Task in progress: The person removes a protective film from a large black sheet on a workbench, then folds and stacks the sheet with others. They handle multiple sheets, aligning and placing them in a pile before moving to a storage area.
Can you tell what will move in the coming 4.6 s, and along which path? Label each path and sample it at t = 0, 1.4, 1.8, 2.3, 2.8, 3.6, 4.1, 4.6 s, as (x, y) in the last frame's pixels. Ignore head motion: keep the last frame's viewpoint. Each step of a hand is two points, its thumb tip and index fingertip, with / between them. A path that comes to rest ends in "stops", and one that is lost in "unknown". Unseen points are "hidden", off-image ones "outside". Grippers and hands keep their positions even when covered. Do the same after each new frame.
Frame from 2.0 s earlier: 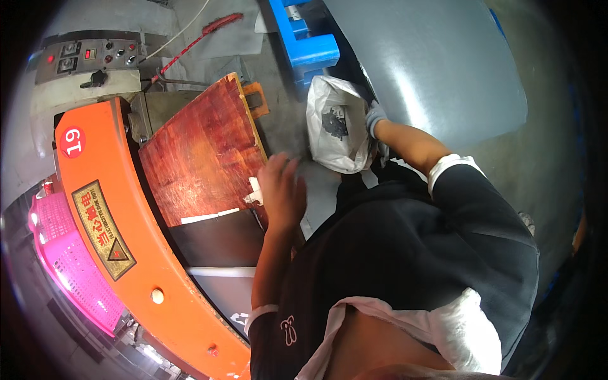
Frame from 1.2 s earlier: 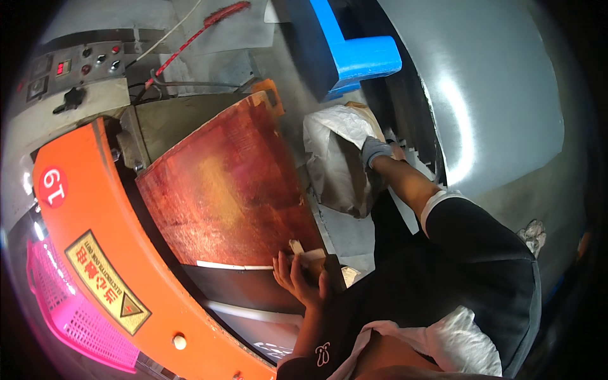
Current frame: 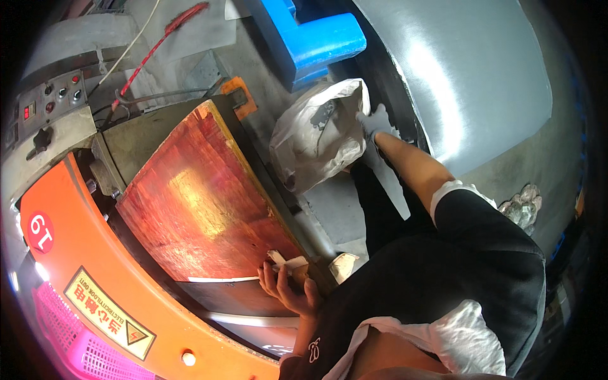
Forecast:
white woven sack: (321, 133) (325, 124) (327, 138) (338, 160) stops
gray sheet with cutouts: (261, 337) (261, 337) (261, 337) (261, 337) (261, 337) (261, 337) (283, 348) (286, 343)
red wooden sliding tabletop: (204, 204) (204, 204) (204, 204) (204, 204) (296, 310) (303, 330) (209, 338) (209, 338)
left hand: (309, 279)/(282, 266) (302, 258)/(277, 257) (312, 295)/(290, 302) (329, 302)/(310, 305) (358, 329)/(354, 331) (356, 330)/(354, 330) (339, 349)/(333, 355) (345, 345)/(345, 345)
right hand: (361, 116)/(374, 113) (349, 174)/(347, 164) (363, 181)/(359, 173) (343, 290)/(335, 295) (335, 312)/(331, 312) (333, 310)/(331, 305) (285, 308)/(266, 294) (265, 307)/(262, 293)

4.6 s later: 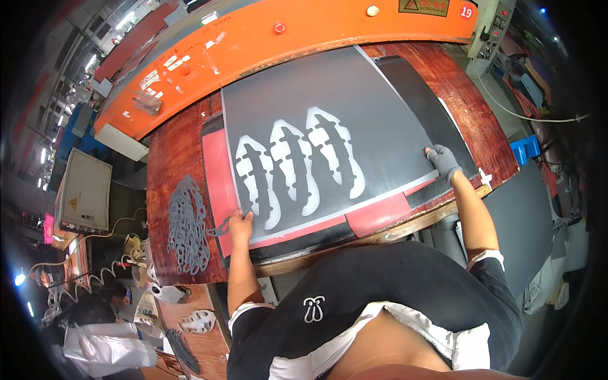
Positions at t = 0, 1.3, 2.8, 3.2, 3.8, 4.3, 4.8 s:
gray sheet with cutouts: (323, 138) (364, 161) (506, 268) (507, 257) (505, 252) (507, 244) (506, 263)
left hand: (251, 213)/(244, 212) (242, 172)/(242, 166) (473, 216)/(472, 201) (471, 227)/(476, 215) (450, 228)/(443, 212) (437, 251)/(434, 236) (368, 248)/(366, 240)
right hand: (425, 151)/(426, 152) (435, 169)/(434, 163) (489, 312)/(488, 316) (503, 288)/(498, 287) (504, 287)/(501, 290) (530, 225)/(528, 223) (485, 253)/(481, 251)

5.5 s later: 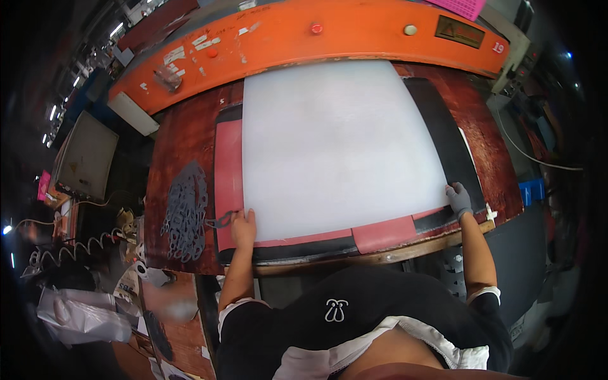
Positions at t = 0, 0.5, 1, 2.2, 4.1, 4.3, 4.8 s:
white cutting board: (337, 152) (334, 145) (377, 169) (384, 219) (529, 298) (520, 290) (507, 283)
left hand: (250, 211)/(242, 210) (248, 222)/(245, 218) (241, 255)/(245, 257) (251, 259)/(246, 257) (524, 262)/(532, 245) (496, 294)/(509, 279) (427, 258)/(427, 239)
right hand: (447, 186)/(452, 184) (442, 184)/(450, 189) (451, 211)/(458, 214) (454, 184)/(458, 184) (509, 342)/(508, 347) (497, 319)/(505, 320) (495, 293)/(502, 289)

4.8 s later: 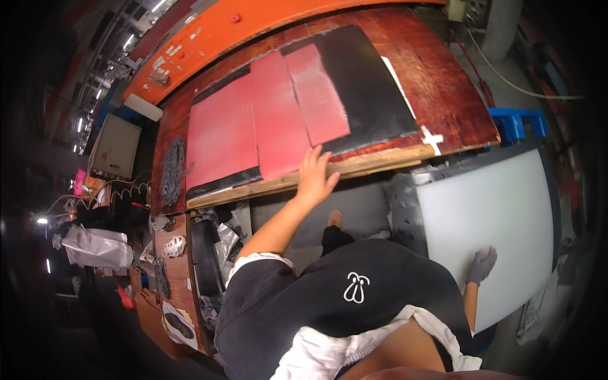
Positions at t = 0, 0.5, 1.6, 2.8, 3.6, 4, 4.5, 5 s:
white cutting board: (489, 233) (477, 198) stops
small red rubber strip: (318, 93) (316, 93) (288, 109) (199, 61) (232, 137) (232, 136) (217, 112) hidden
long red rubber strip: (278, 114) (278, 114) (278, 114) (206, 77) (223, 145) (223, 141) (219, 118) hidden
wide red rubber sheet: (223, 133) (223, 133) (223, 133) (245, 144) (235, 137) (238, 137) (232, 125) (215, 109)
left hand: (334, 174)/(326, 153) (261, 161)/(246, 147) (269, 166)/(263, 151) (200, 157)/(201, 159) (215, 155)/(212, 150) (218, 153)/(206, 149) (214, 137)/(218, 136) (192, 104)/(192, 102)
right hand: (480, 249)/(490, 245) (351, 119)/(366, 110) (307, 129)/(317, 131) (173, 42)/(186, 46) (241, 150)/(249, 150) (255, 126)/(266, 131) (211, 147)/(218, 145) (281, 119)/(288, 111)

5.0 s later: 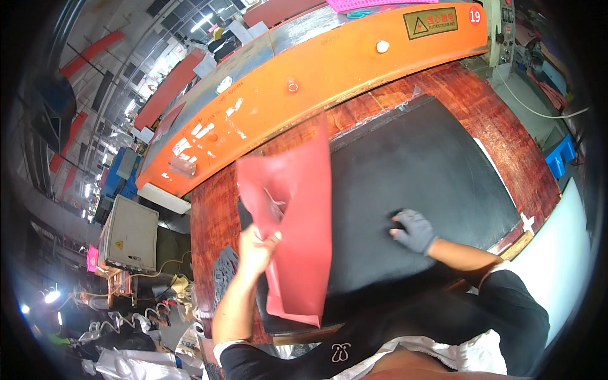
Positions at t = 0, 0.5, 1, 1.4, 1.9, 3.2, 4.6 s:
wide red rubber sheet: (293, 223) (250, 18) (286, 40) (285, 41) (255, 43) hidden (281, 55)
large black rubber sheet: (385, 204) (385, 204) (385, 204) (385, 204) (385, 204) (385, 204) (352, 228)
left hand: (276, 233)/(274, 229) (217, 7)/(214, 10) (277, 36)/(281, 38) (275, 47)/(280, 48) (237, 47)/(239, 49) (316, 243)/(294, 237) (308, 242)/(323, 230)
right hand: (394, 235)/(397, 221) (430, 246)/(432, 229) (431, 247)/(433, 230) (431, 246)/(433, 229) (430, 248)/(432, 232) (428, 270)/(430, 246) (360, 305)/(363, 295)

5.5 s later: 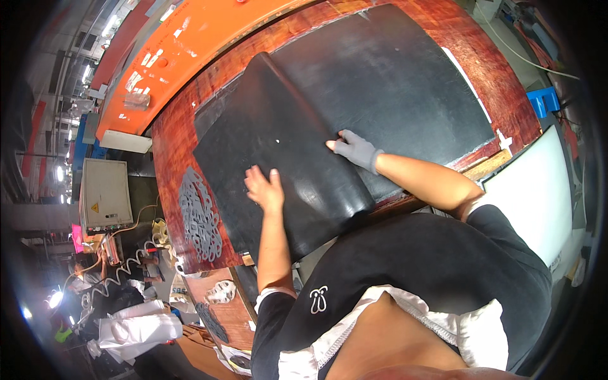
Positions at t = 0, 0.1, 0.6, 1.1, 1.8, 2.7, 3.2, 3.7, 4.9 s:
large black rubber sheet: (280, 157) (282, 155) (281, 159) (276, 159) (274, 155) (266, 156) (262, 156) (252, 181) (255, 174)
large black rubber sheet: (380, 95) (380, 95) (380, 95) (380, 95) (380, 95) (379, 98) (392, 95) (353, 109) (367, 118)
left hand: (272, 174)/(253, 170) (283, 170)/(266, 163) (284, 170)/(269, 164) (281, 172)/(267, 165) (278, 172)/(264, 167) unknown
right hand: (328, 146)/(338, 140) (322, 148)/(335, 139) (325, 141)/(335, 137) (352, 106)/(356, 93) (360, 179)/(350, 158) (455, 97)/(465, 89) (441, 86)/(438, 83) (376, 169)/(377, 167) (420, 141)/(422, 122)

